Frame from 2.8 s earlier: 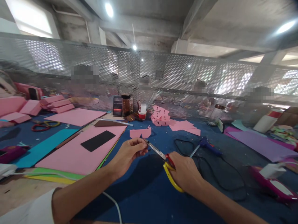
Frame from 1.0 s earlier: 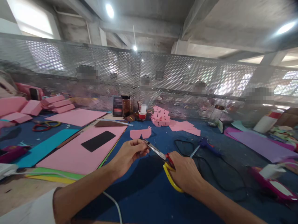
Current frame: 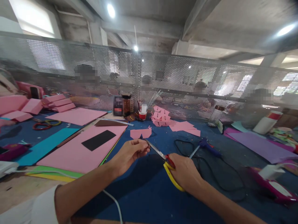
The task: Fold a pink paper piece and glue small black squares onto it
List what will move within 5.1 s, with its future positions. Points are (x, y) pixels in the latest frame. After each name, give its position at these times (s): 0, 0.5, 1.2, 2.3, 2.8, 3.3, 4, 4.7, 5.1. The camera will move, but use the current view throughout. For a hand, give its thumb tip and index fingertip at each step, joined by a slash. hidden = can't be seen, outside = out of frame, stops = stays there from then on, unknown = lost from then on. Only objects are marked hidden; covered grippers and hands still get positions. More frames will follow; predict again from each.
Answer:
scissors with red and yellow handles: (165, 157) (168, 154) (169, 152) (173, 146) (174, 144) (174, 142) (177, 142) (173, 145) (172, 144)
notched pink paper piece: (141, 133) (141, 133) (142, 133) (140, 128) (140, 125) (140, 124) (151, 132) stops
left hand: (148, 144)/(148, 148) (148, 146)/(148, 147) (136, 137)/(138, 130) (132, 130)/(132, 129) (133, 128)/(132, 127) (132, 127)/(132, 124) unknown
right hand: (169, 164)/(171, 166) (170, 159)/(173, 165) (172, 158)/(175, 161) (174, 152)/(178, 155) (174, 149)/(182, 152) (175, 146)/(181, 149) (179, 146)/(183, 147) (176, 149)/(179, 149) (176, 149)/(179, 149)

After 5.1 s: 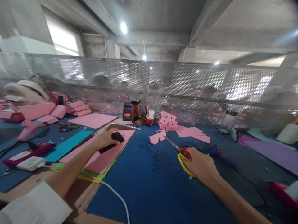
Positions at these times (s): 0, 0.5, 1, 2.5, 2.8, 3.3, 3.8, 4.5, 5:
scissors with red and yellow handles: (180, 150) (182, 149) (181, 153) (179, 158) (176, 160) (174, 161) (173, 162) stops
black rectangular paper sheet: (112, 141) (123, 137) (174, 164) (148, 154) (142, 151) (141, 152) stops
left hand: (119, 142)/(118, 130) (125, 129)/(125, 123) (166, 153)/(164, 152) (149, 147)/(150, 149) stops
right hand: (183, 156)/(187, 156) (180, 155)/(185, 159) (176, 159)/(177, 161) (176, 166)/(182, 169) (175, 168)/(182, 168) (177, 168)/(182, 169) (176, 170)/(181, 171) (177, 171)/(182, 172) (179, 171)/(183, 173)

